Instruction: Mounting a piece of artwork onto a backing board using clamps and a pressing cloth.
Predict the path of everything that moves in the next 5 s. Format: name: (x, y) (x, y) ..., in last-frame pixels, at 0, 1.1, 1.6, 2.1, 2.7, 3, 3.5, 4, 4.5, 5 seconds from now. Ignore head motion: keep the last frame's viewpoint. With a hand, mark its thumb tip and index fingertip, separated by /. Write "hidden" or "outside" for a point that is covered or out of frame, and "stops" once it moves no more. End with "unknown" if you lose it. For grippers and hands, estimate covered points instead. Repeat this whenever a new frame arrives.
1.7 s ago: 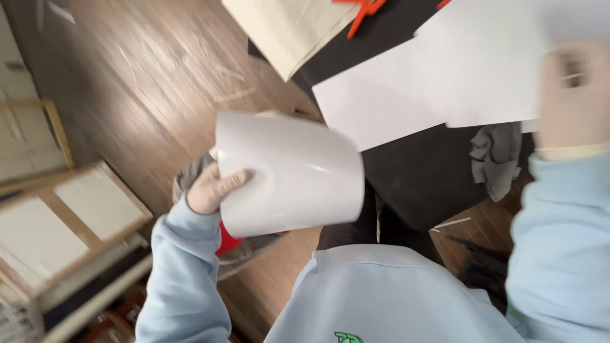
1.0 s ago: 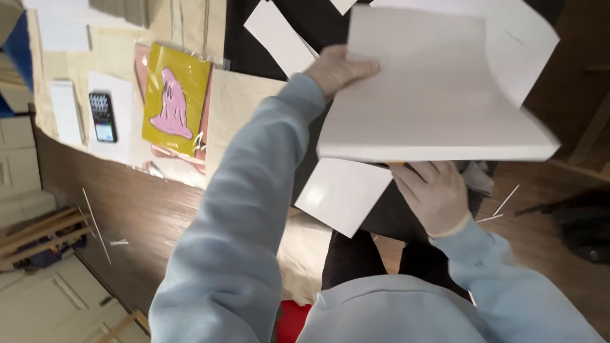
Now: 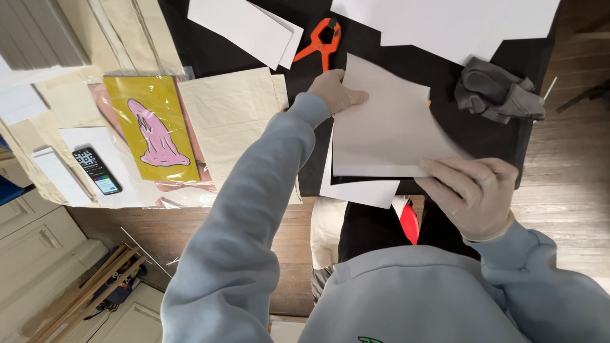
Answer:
glossy white sheet with folded edge: (386, 124) (405, 141) (394, 149) (392, 144) (376, 147) (377, 139) (375, 140) (377, 138) (375, 136) (377, 125)
dark grey rag: (498, 91) (498, 91) (483, 84) (479, 78) (415, 91) (414, 98) (402, 76) (380, 80) (365, 108) (359, 134)
left hand: (368, 96)/(356, 89) (390, 196)/(380, 189) (383, 203)/(377, 197) (383, 203)/(378, 198) (381, 201)/(377, 199) (379, 196)/(377, 195) (376, 195)/(376, 198) (376, 192)/(376, 198) (373, 192)/(374, 198) (371, 192)/(371, 198)
right hand: (423, 182)/(420, 176) (428, 215)/(413, 201) (499, 103)/(518, 69) (500, 82)/(491, 69) (417, 97)/(404, 93) (415, 102)/(401, 100) (403, 92)/(386, 90) (381, 92)/(359, 88) (367, 124)/(343, 119) (359, 145)/(337, 141)

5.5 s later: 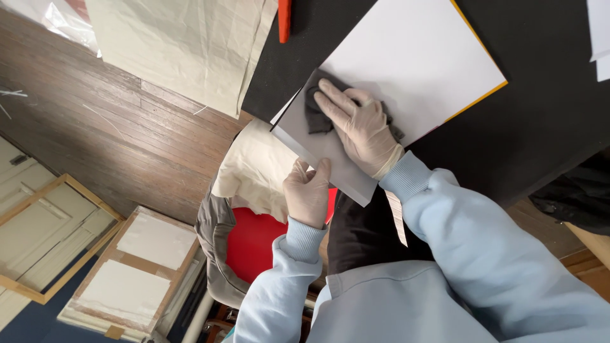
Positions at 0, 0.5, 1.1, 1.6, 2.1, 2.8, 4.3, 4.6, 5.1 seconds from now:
glossy white sheet with folded edge: (396, 84) (378, 93) (385, 92) (369, 107) (374, 104) (375, 105) (390, 106) (395, 104) (390, 100)
dark grey rag: (332, 103) (421, 68) (365, 151) (431, 124) (448, 101) (397, 58) (312, 128) (305, 134) (318, 160)
orange, pink and black artwork board: (481, 84) (481, 84) (481, 84) (434, 43) (423, 34) (449, 117) stops
left hand: (327, 161)/(324, 160) (322, 161)/(320, 157) (318, 162)/(317, 161) (313, 165)/(308, 164) (316, 162)/(311, 160) (317, 159)/(314, 162) (323, 159)/(318, 162) (318, 159)/(313, 160) (312, 161)/(310, 161)
right hand: (336, 120)/(318, 95) (433, 83)/(411, 60) (384, 161)/(357, 147) (435, 131)/(431, 100) (439, 112)/(438, 86) (411, 81)/(389, 63) (323, 142)/(301, 127) (314, 149)/(295, 136) (333, 158)/(310, 145)

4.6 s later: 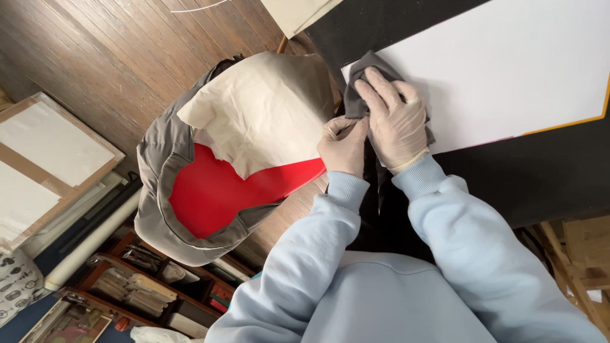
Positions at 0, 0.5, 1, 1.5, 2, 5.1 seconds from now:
glossy white sheet with folded edge: (481, 81) (470, 75) (473, 72) (467, 68) (483, 66) hidden
dark grey rag: (372, 84) (398, 116) (411, 117) (388, 178) (430, 76) outside
left hand: (364, 119)/(355, 119) (353, 119)/(349, 120) (356, 108)/(351, 109) (354, 109)/(348, 110) (371, 109)/(361, 113) outside
right hand: (373, 105)/(362, 82) (413, 119)/(399, 94) (416, 125)/(397, 115) (405, 175)/(392, 169) (431, 89)/(419, 70) outside

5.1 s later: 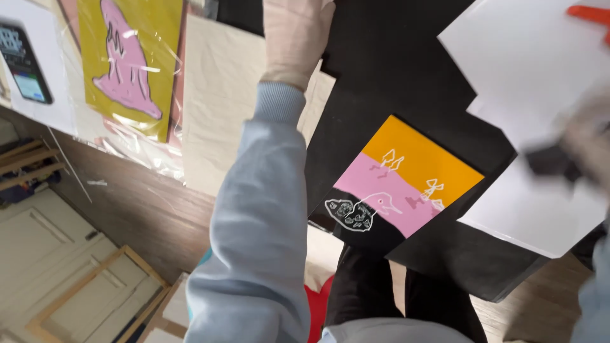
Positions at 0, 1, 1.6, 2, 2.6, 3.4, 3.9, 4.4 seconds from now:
dark grey rag: (553, 162) (378, 268) (471, 287) (458, 276) (373, 205) (375, 180) (364, 183) (365, 131)
folded beige pressing cloth: (234, 105) (159, 242) (378, 196) (382, 160) stops
left hand: (335, 19)/outside (107, 282)/(102, 276) (306, 205)/(306, 188) (329, 184)/(318, 164) (366, 219)/(340, 189) (371, 224)/(346, 192) (368, 222)/(343, 191) (363, 220)/(340, 187)
right hand: (537, 155)/(540, 161) (381, 260)/(385, 239) (515, 277)/(475, 260) (455, 291)/(458, 256) (364, 221)/(350, 206) (367, 195)/(349, 181) (346, 206)/(332, 190) (346, 167)/(331, 155)

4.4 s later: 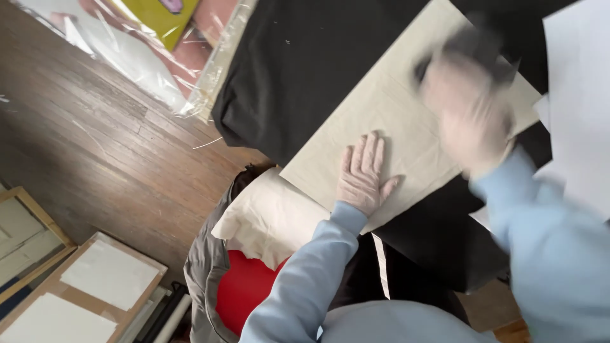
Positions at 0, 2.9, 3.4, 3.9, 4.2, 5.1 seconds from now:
dark grey rag: (467, 55) (434, 153) (468, 108) (440, 218) (449, 192) (451, 175)
right hand: (421, 104)/(404, 85) (392, 165)/(382, 145) (423, 150)/(403, 126) (420, 246)/(407, 233) (412, 200)/(411, 177) (426, 173)/(421, 157)

